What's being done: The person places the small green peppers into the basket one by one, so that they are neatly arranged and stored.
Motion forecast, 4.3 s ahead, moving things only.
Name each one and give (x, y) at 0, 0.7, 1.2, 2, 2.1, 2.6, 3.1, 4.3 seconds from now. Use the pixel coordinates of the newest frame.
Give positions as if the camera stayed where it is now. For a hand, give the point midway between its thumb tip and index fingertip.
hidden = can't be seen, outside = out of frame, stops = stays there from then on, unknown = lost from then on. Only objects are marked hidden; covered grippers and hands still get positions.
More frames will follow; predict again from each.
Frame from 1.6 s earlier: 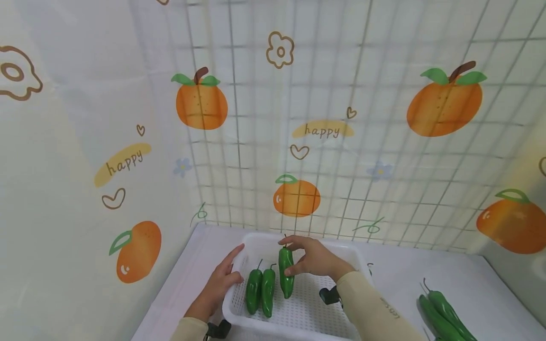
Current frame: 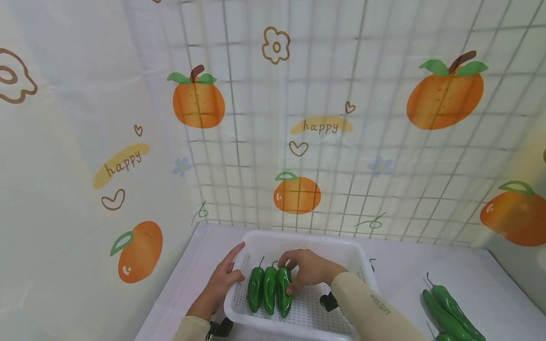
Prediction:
right hand: (300, 275) (299, 275) (299, 274) (300, 274) (301, 272) (316, 253) (365, 249) (387, 266)

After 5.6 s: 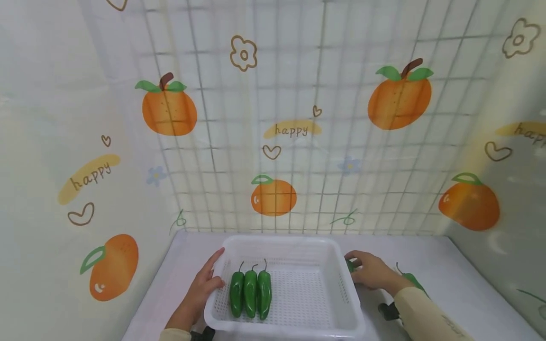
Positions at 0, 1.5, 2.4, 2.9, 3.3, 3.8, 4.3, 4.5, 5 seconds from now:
small green pepper: (351, 266) (360, 278) (339, 250) (303, 250) (285, 258) (269, 267) (273, 281) (276, 285) (279, 291)
right hand: (359, 264) (369, 262) (347, 234) (315, 236) (298, 241) (282, 250) (286, 265) (290, 269) (295, 273)

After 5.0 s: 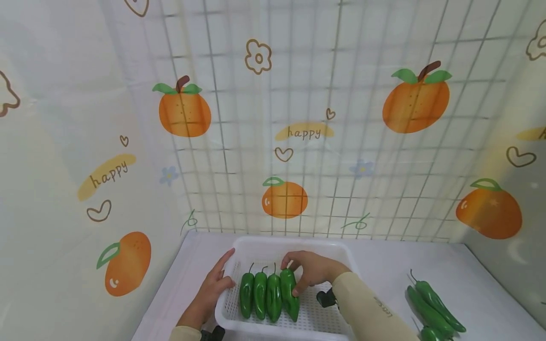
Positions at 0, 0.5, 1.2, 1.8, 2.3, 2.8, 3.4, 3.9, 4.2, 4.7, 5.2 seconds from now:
small green pepper: (427, 312) (427, 312) (427, 312) (427, 312) (427, 312) (427, 312) (427, 312) (427, 312) (427, 312) (420, 309) (412, 307)
right hand: (305, 277) (305, 279) (305, 279) (302, 278) (302, 276) (309, 266) (377, 276) (424, 316) (440, 329) unknown

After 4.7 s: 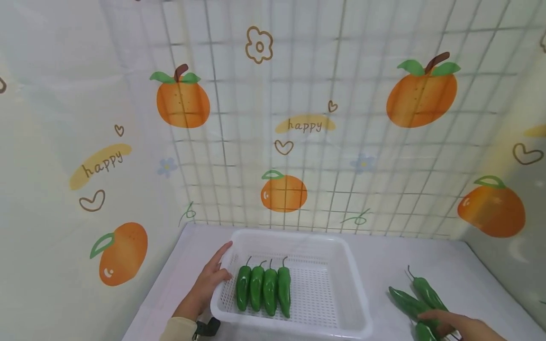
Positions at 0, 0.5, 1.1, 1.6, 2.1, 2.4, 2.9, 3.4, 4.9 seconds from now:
small green pepper: (427, 337) (424, 334) (415, 329) (410, 329) (402, 324) (397, 316) (380, 281) (344, 269) (297, 282)

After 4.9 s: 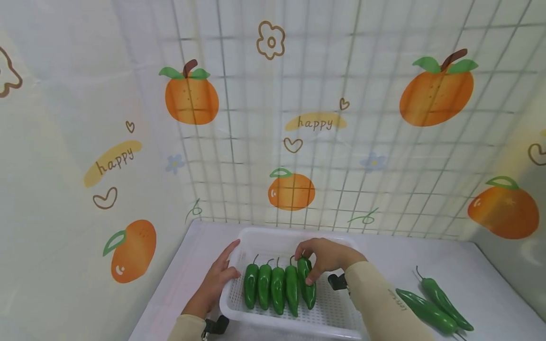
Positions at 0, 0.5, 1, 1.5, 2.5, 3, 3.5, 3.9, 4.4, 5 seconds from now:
right hand: (318, 267) (321, 273) (320, 275) (319, 275) (321, 272) (323, 268) (336, 259) (367, 262) (401, 283) (420, 291)

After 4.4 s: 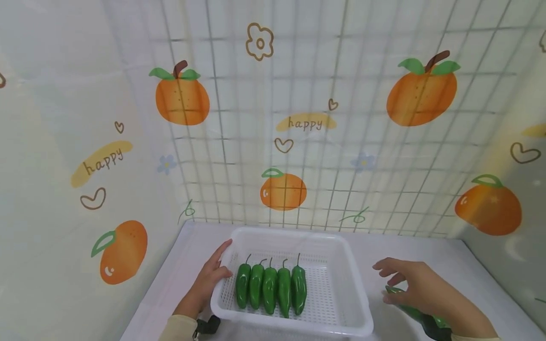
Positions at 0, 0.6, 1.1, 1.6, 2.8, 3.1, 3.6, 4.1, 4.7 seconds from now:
small green pepper: (414, 311) (414, 311) (413, 305) (411, 304) (409, 310) (409, 309) (411, 307) (408, 305) (402, 302)
right hand: (390, 280) (410, 288) (419, 298) (415, 298) (409, 294) (407, 294) (406, 293) (404, 290) (401, 285)

